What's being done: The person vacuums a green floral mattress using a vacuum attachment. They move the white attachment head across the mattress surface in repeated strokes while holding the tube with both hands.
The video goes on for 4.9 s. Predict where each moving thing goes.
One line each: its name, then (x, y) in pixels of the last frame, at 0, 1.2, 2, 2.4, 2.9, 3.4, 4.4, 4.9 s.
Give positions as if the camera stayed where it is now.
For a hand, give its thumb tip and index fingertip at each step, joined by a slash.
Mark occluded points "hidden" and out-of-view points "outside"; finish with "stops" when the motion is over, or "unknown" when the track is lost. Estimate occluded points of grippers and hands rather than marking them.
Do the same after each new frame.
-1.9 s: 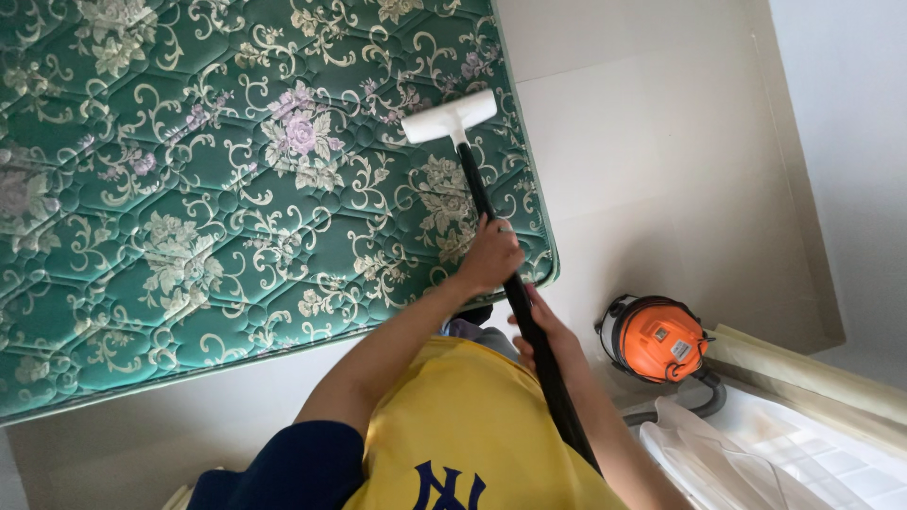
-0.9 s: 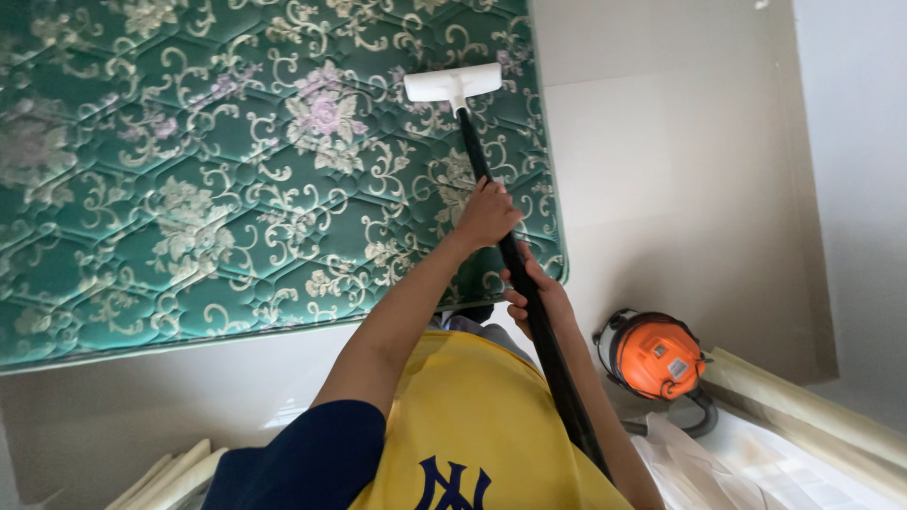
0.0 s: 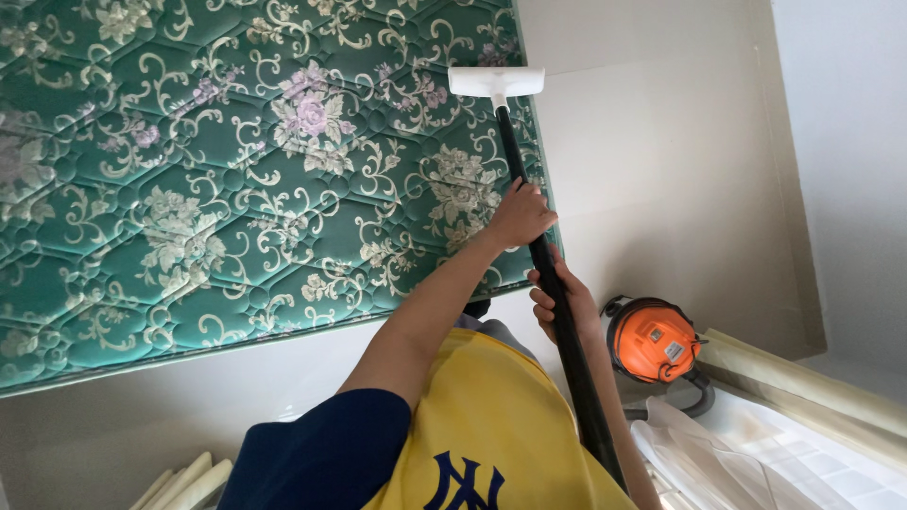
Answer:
black vacuum tube with white attachment head: (517, 170) (509, 189) (497, 204) (526, 204) (451, 222) (541, 214) (551, 211) (467, 213)
left hand: (547, 219)/(541, 227) (543, 232)/(533, 239) (533, 244)/(525, 249) (560, 244)/(544, 254) (495, 257)/(485, 266) (560, 266)/(553, 265) (567, 238)/(540, 208) (485, 232)/(455, 210)
right hand: (559, 264)/(548, 242) (558, 286)/(549, 259) (557, 298)/(544, 273) (576, 301)/(565, 273) (519, 304)/(502, 278) (574, 318)/(577, 278) (576, 328)/(573, 284) (511, 314)/(499, 266)

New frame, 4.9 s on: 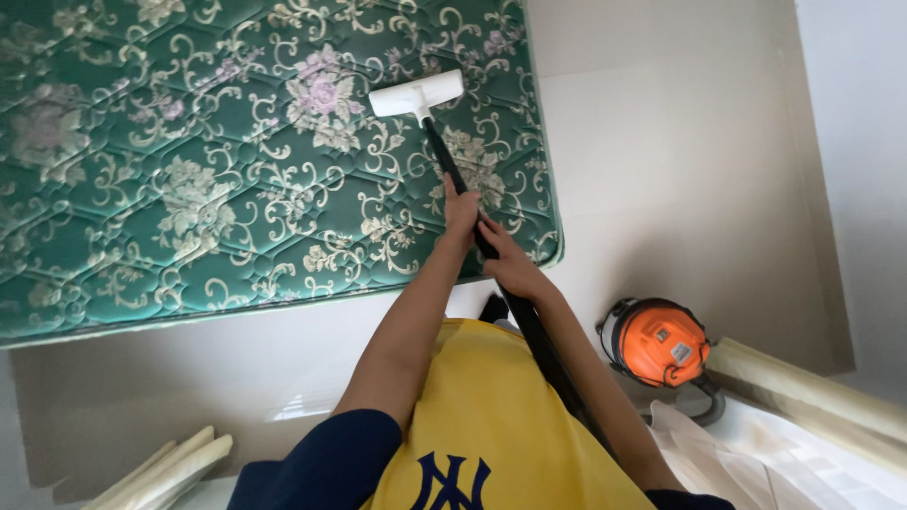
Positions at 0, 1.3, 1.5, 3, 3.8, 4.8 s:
black vacuum tube with white attachment head: (453, 173) (467, 176) (531, 175) (449, 193) (484, 211) (474, 234)
left hand: (473, 196)/(446, 176) (496, 201)/(461, 176) (555, 210)/(524, 176) (481, 217)/(445, 196) (510, 235)/(473, 210) (500, 260)/(466, 230)
right hand: (488, 270)/(480, 222) (498, 268)/(502, 221) (548, 272)/(562, 227) (489, 283)/(491, 238) (523, 302)/(521, 257) (504, 331)/(509, 283)

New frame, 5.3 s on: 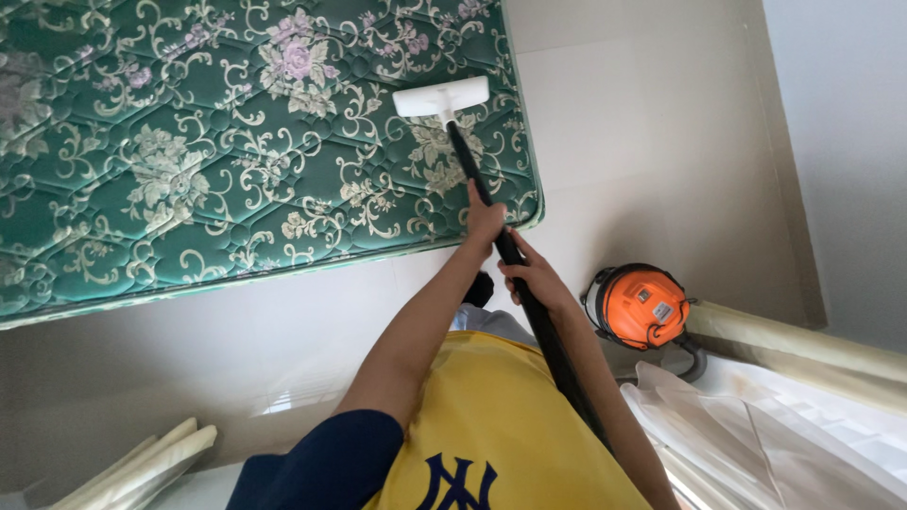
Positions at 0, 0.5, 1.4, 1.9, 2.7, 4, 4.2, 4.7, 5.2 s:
black vacuum tube with white attachment head: (475, 177) (467, 185) (476, 204) (397, 224) (482, 219) (421, 237) (440, 228) (409, 210) (418, 206)
left hand: (500, 209)/(467, 180) (493, 219)/(461, 187) (500, 237)/(474, 202) (428, 250)/(395, 223) (509, 250)/(477, 218) (452, 258)/(416, 236) (469, 251)/(434, 226) (441, 238)/(408, 210) (449, 237)/(418, 207)
right hand: (503, 271)/(511, 227) (492, 281)/(500, 235) (493, 303)/(508, 260) (428, 318)/(437, 270) (512, 319)/(517, 273) (467, 326)/(466, 282) (478, 322)/(480, 277) (439, 304)/(445, 258) (448, 299)/(457, 257)

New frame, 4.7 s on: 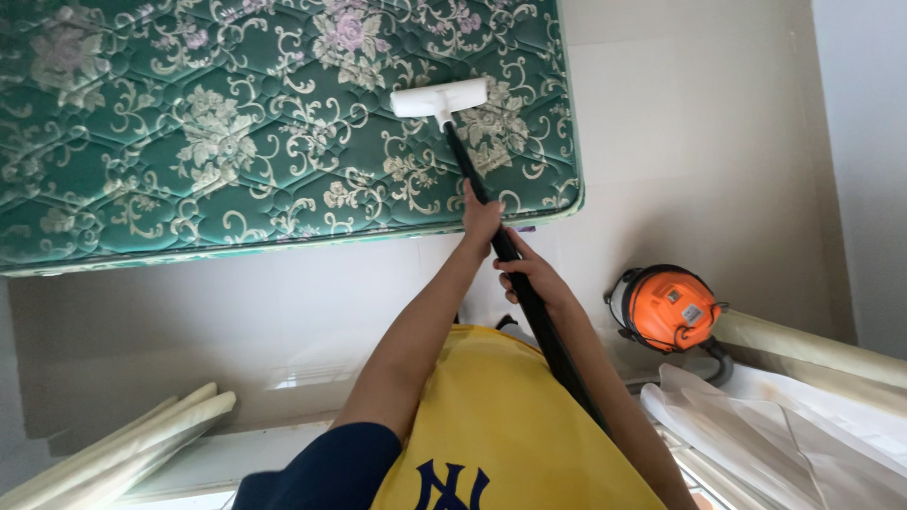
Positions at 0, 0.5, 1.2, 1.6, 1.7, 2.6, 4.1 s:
black vacuum tube with white attachment head: (472, 177) (483, 173) (455, 169) (507, 154) (523, 151) (513, 154) (422, 141)
left hand: (497, 210)/(465, 182) (507, 208)/(476, 178) (485, 196)/(446, 174) (531, 187)/(494, 161) (546, 184)/(510, 158) (538, 188)/(500, 160) (452, 167)/(418, 144)
right hand: (503, 267)/(507, 226) (512, 262)/(519, 226) (498, 249)/(498, 212) (544, 239)/(544, 205) (559, 235)/(561, 203) (547, 245)/(551, 205) (455, 220)/(462, 180)

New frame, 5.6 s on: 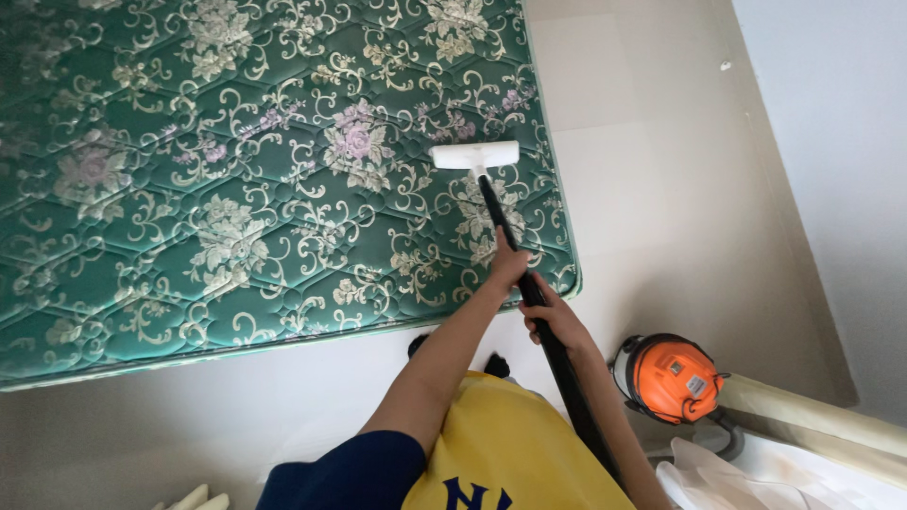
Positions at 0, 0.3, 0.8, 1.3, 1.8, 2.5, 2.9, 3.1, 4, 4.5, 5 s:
black vacuum tube with white attachment head: (503, 225) (472, 220) (441, 214) (462, 204) (472, 188) (452, 179) (468, 161) (501, 153) (452, 150) (445, 140) (454, 135)
left hand: (524, 256)/(496, 226) (496, 245)/(466, 220) (466, 237)/(437, 212) (488, 229)/(459, 202) (494, 213)/(464, 188) (476, 203)/(440, 189) (491, 191)/(457, 172) (521, 186)/(493, 163) (476, 178)/(446, 158) (468, 170)/(444, 149) (482, 167)/(454, 146)
right hand: (525, 311)/(534, 272) (495, 304)/(502, 260) (462, 296)/(470, 253) (478, 286)/(490, 244) (502, 266)/(507, 229) (495, 245)/(489, 209) (503, 232)/(506, 197) (526, 226)/(535, 195) (476, 218)/(481, 182) (457, 210)/(470, 177) (470, 202)/(481, 171)

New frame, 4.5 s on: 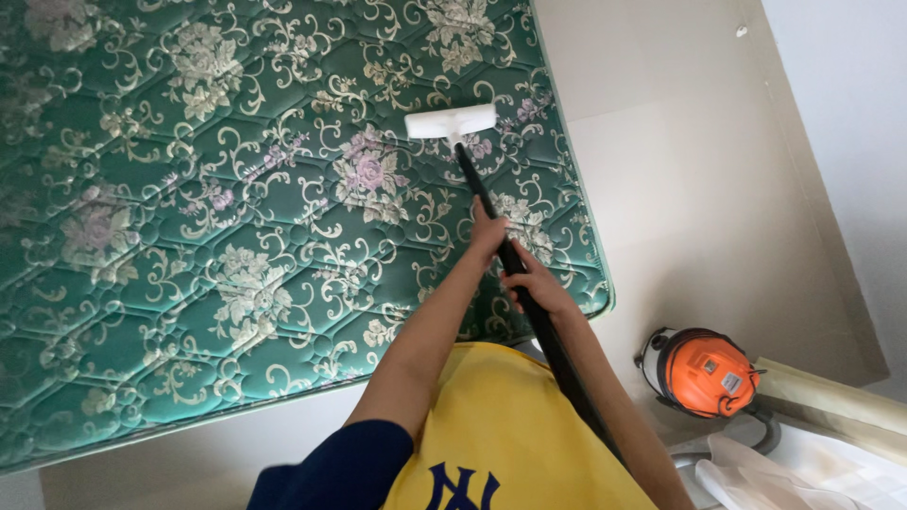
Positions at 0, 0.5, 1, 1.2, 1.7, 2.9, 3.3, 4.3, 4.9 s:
black vacuum tube with white attachment head: (480, 194) (489, 187) (491, 176) (456, 181) (536, 157) (540, 144) (467, 150) (464, 140) (543, 125)
left hand: (505, 220)/(474, 194) (517, 211)/(484, 187) (516, 201)/(480, 179) (483, 204)/(446, 186) (557, 189)/(524, 166) (557, 178)/(526, 153) (494, 176)/(457, 157) (489, 167)/(453, 150) (561, 160)/(531, 138)
right hand: (506, 283)/(514, 237) (520, 273)/(525, 231) (527, 258)/(525, 214) (496, 259)/(495, 215) (565, 241)/(572, 202) (566, 227)/(573, 188) (511, 224)/(508, 182) (507, 212)/(505, 173) (570, 205)/(578, 169)

